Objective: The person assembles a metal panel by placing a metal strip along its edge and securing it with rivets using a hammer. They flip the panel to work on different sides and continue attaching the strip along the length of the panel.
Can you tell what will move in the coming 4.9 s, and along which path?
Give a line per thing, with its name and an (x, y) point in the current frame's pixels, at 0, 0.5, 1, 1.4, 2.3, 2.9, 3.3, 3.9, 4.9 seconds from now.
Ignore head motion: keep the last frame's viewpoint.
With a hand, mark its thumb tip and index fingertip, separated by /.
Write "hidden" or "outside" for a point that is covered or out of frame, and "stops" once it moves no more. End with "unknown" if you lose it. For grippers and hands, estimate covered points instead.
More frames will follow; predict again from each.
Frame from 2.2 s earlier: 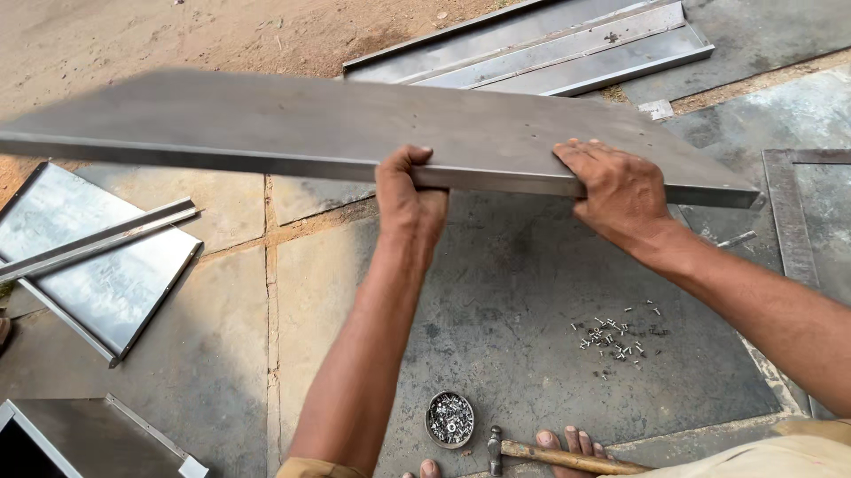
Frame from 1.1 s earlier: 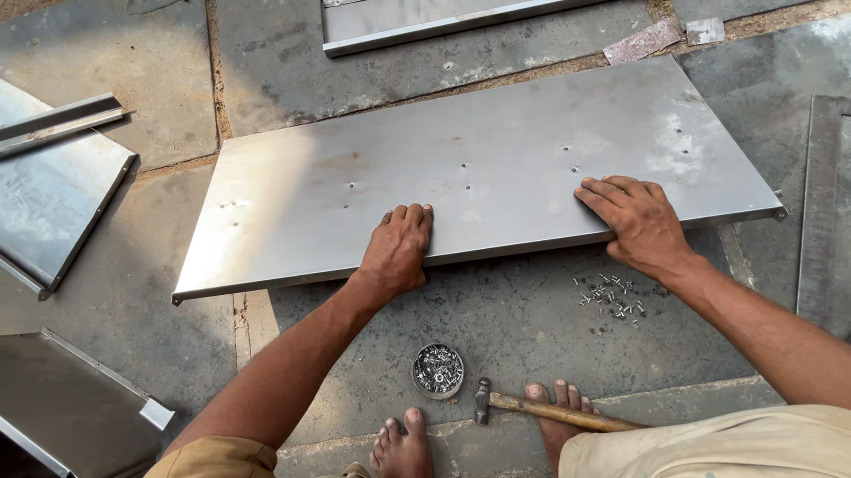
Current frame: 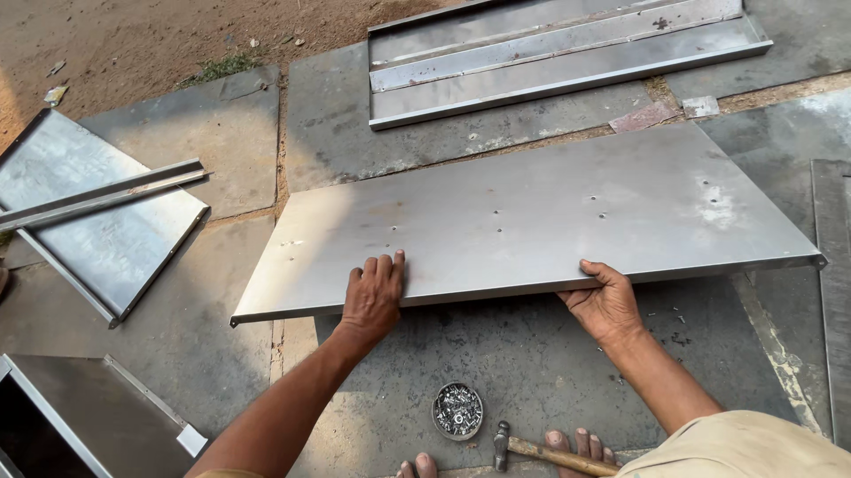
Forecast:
riveted steel panel: (512, 220) (558, 58) (560, 93) (521, 74) (431, 89) stops
shiny steel panel with raised edges: (93, 212) (93, 212) (93, 212) (93, 212) (93, 212) (97, 238) (106, 233) (231, 255) (351, 263)
long metal channel strip: (86, 200) (86, 200) (86, 200) (86, 200) (86, 200) (86, 200) (86, 200) (86, 200) (254, 273)
left hand: (389, 289)/(402, 252) (427, 125)/(427, 120) (449, 153)/(454, 116) (460, 127)/(467, 94) (215, 298)/(213, 292) (205, 294)/(157, 275) (211, 292)/(190, 285) (405, 326)/(404, 313) (437, 342)/(423, 327)
right hand: (584, 259)/(581, 256) (647, 78)/(632, 81) (564, 227)/(584, 182) (565, 228)/(584, 181) (565, 241)/(582, 212) (412, 301)/(439, 242) (413, 304)/(440, 239) (425, 219)/(444, 205) (467, 280)/(485, 253)

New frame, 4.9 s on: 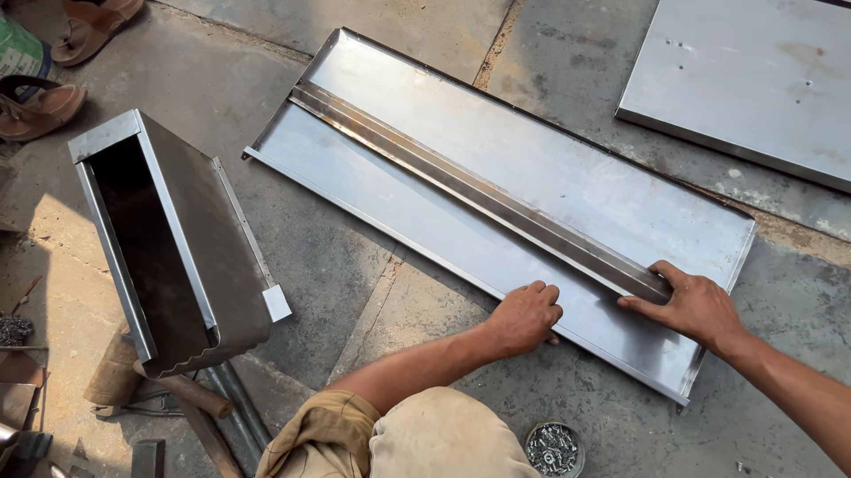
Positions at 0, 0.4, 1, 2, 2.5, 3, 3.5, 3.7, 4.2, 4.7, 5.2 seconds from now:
shiny steel panel with raised edges: (503, 206) (516, 232) (577, 241) stops
long metal channel strip: (472, 190) (469, 224) (496, 234) (535, 237) (543, 246) (539, 252) (544, 256) (527, 244) (499, 233) (534, 243) (524, 238)
small silver rivet: hidden hidden hidden hidden hidden hidden outside outside (743, 384) (742, 372) (741, 361)
left hand: (552, 343)/(545, 319) (548, 345)/(544, 315) (455, 225)/(441, 198) (619, 408)/(624, 405) (647, 315)/(661, 280) (624, 301)/(637, 280) (627, 304)/(640, 283) (635, 305)/(649, 282) (635, 311)/(652, 287) (640, 310)/(653, 285) (642, 307)/(655, 283)
right hand: (624, 307)/(650, 287) (629, 315)/(648, 274) (622, 309)/(625, 272) (674, 414)/(627, 415) outside outside outside outside (744, 393)/(746, 387) (686, 342)/(687, 336) (721, 355)/(723, 349)

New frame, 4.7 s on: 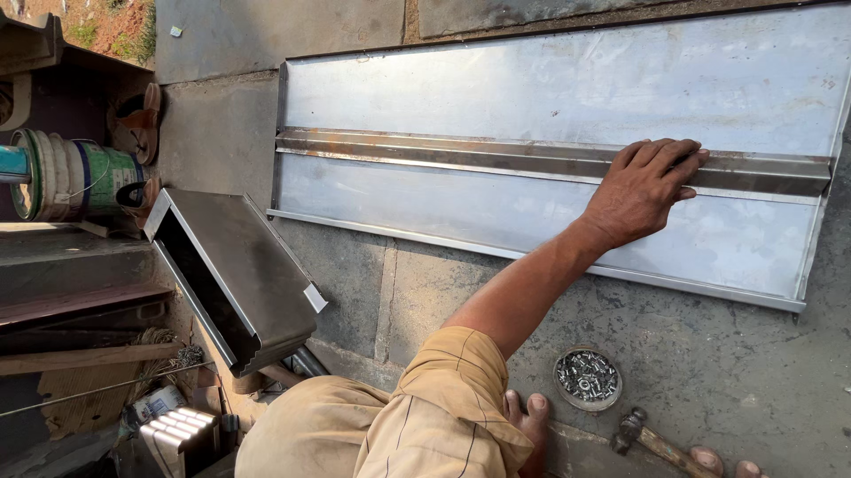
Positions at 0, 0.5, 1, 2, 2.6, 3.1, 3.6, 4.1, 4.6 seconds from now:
long metal channel strip: (539, 158) (523, 157) (496, 159) (503, 156) stops
wooden-handled ball-peen hammer: (675, 457) (675, 457) (675, 457) (675, 457) (675, 457) (726, 459) outside outside outside
small silver rivet: outside outside (850, 199) outside hidden hidden hidden hidden hidden
left hand: (695, 190)/(706, 152) (693, 186)/(705, 149) (687, 187)/(707, 152) (720, 184)/(737, 147) (736, 189)/(755, 152) stops
right hand: (776, 210)/(781, 200) (836, 213)/(842, 203) (845, 196)/(850, 182) (842, 268)/outside (850, 294)/outside outside outside outside outside

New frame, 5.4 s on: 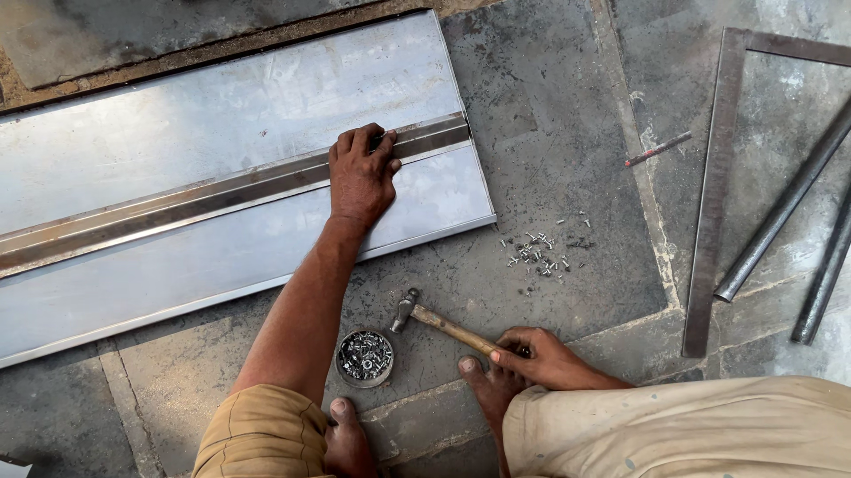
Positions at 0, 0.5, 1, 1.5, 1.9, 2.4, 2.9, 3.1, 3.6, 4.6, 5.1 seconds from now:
long metal channel strip: (206, 202) (205, 204) (219, 203) (222, 202) (216, 199) (187, 203) (159, 209) (161, 209) (162, 210) (188, 207) (203, 206)
wooden-handled ball-peen hammer: (459, 332) (468, 334) (468, 334) (468, 334) (468, 334) (463, 327) (550, 169) outside (491, 200) (372, 108) (438, 84)
small metal nut for setting rivets: hidden (456, 187) (461, 166) (454, 153) (452, 151) (444, 143) (444, 143) (444, 143) (431, 152) (404, 170) (462, 156)
right hand: (499, 348)/(499, 349) (458, 193)/(454, 188) (452, 171)/(456, 160) (440, 154)/(446, 137) (445, 155)/(452, 134) (506, 349)/(518, 330) (558, 239)/(573, 241) (705, 204)/(711, 201) (512, 250)/(529, 258) (398, 170)/(416, 161) (456, 162)/(472, 159)

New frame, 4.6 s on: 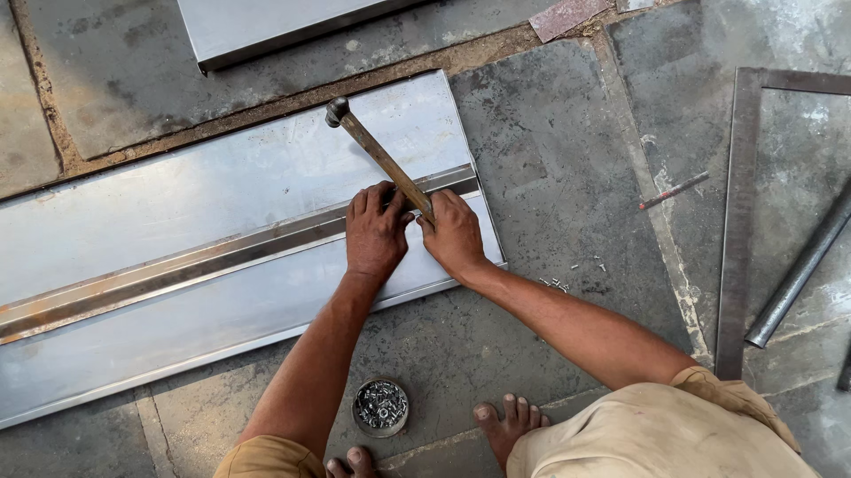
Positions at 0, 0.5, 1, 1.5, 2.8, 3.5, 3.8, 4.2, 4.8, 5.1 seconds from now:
shiny steel panel with raised edges: (219, 252) (219, 252) (219, 252) (219, 252) (219, 252) (219, 252) (256, 232) (298, 207) (239, 250) (257, 249)
long metal channel strip: (219, 259) (223, 246) (223, 250) (205, 269) (203, 276) (248, 195) stops
wooden-handled ball-peen hammer: (386, 162) (446, 136) (425, 143) (521, 192) (499, 332) (482, 385) stops
small metal nut for setting rivets: (418, 216) (474, 200) (462, 200) (465, 194) (465, 194) (481, 205) hidden hidden hidden hidden
left hand: (409, 217)/(404, 188) (417, 221)/(409, 191) (416, 220)/(409, 191) (413, 206)/(407, 180) (411, 199)/(402, 171) (445, 269)/(424, 250) (453, 294)/(439, 286) (436, 275)/(415, 258) (449, 305)/(437, 296) (442, 261)/(423, 251)
right hand: (412, 216)/(428, 207) (468, 206)/(484, 203) (452, 205)/(472, 198) (525, 248)/(541, 261) (533, 375)/(540, 394) (482, 204)/(485, 196) (524, 191)/(520, 185) (468, 192)/(467, 175) (544, 291)/(541, 282) (653, 145)/(634, 151)

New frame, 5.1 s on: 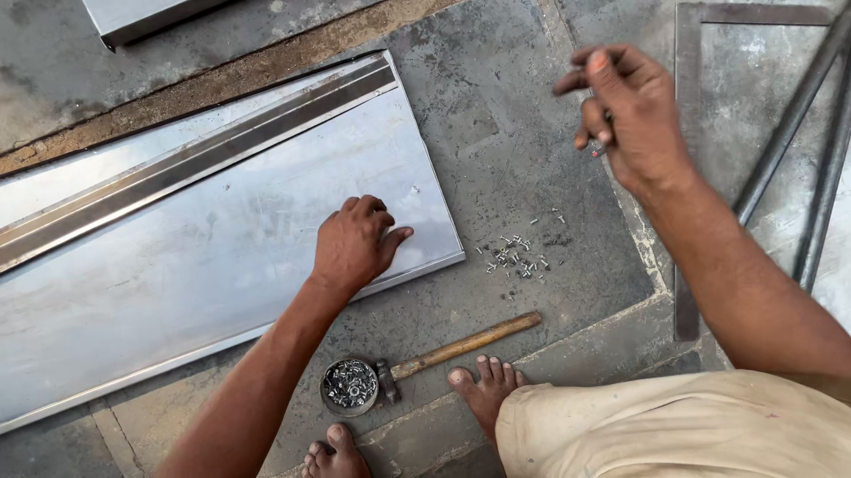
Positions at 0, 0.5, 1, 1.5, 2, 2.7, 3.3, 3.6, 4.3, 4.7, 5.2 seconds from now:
long metal channel strip: (179, 167) (179, 167) (179, 167) (179, 167) (183, 179) (187, 249) (238, 243) (248, 241) (200, 255) (173, 257) (136, 285)
wooden-handled ball-peen hammer: (452, 351) (456, 361) (487, 213) (462, 211) (480, 363) (466, 364) (482, 347) stops
small silver rivet: hidden hidden hidden hidden hidden hidden (560, 215) (560, 215) (508, 206) (464, 178) (460, 176)
left hand: (401, 232)/(380, 225) (398, 235)/(366, 149) (398, 231)/(365, 149) (397, 230)/(364, 144) (330, 152)/(293, 103) (342, 215)/(329, 186) (345, 213)/(332, 185) (345, 212)/(330, 185) (345, 211)/(330, 185) (348, 212)/(335, 187) (350, 204)/(339, 179)
right hand: (596, 86)/(578, 95) (492, 374)/(495, 355) (503, 251)/(506, 208) (484, 246)/(484, 204) (501, 382)/(505, 380) (480, 386)/(498, 372) (566, 237)/(566, 227) (564, 235)/(560, 225) (516, 213)/(510, 207) (472, 188)/(465, 179) (474, 237)/(472, 230)

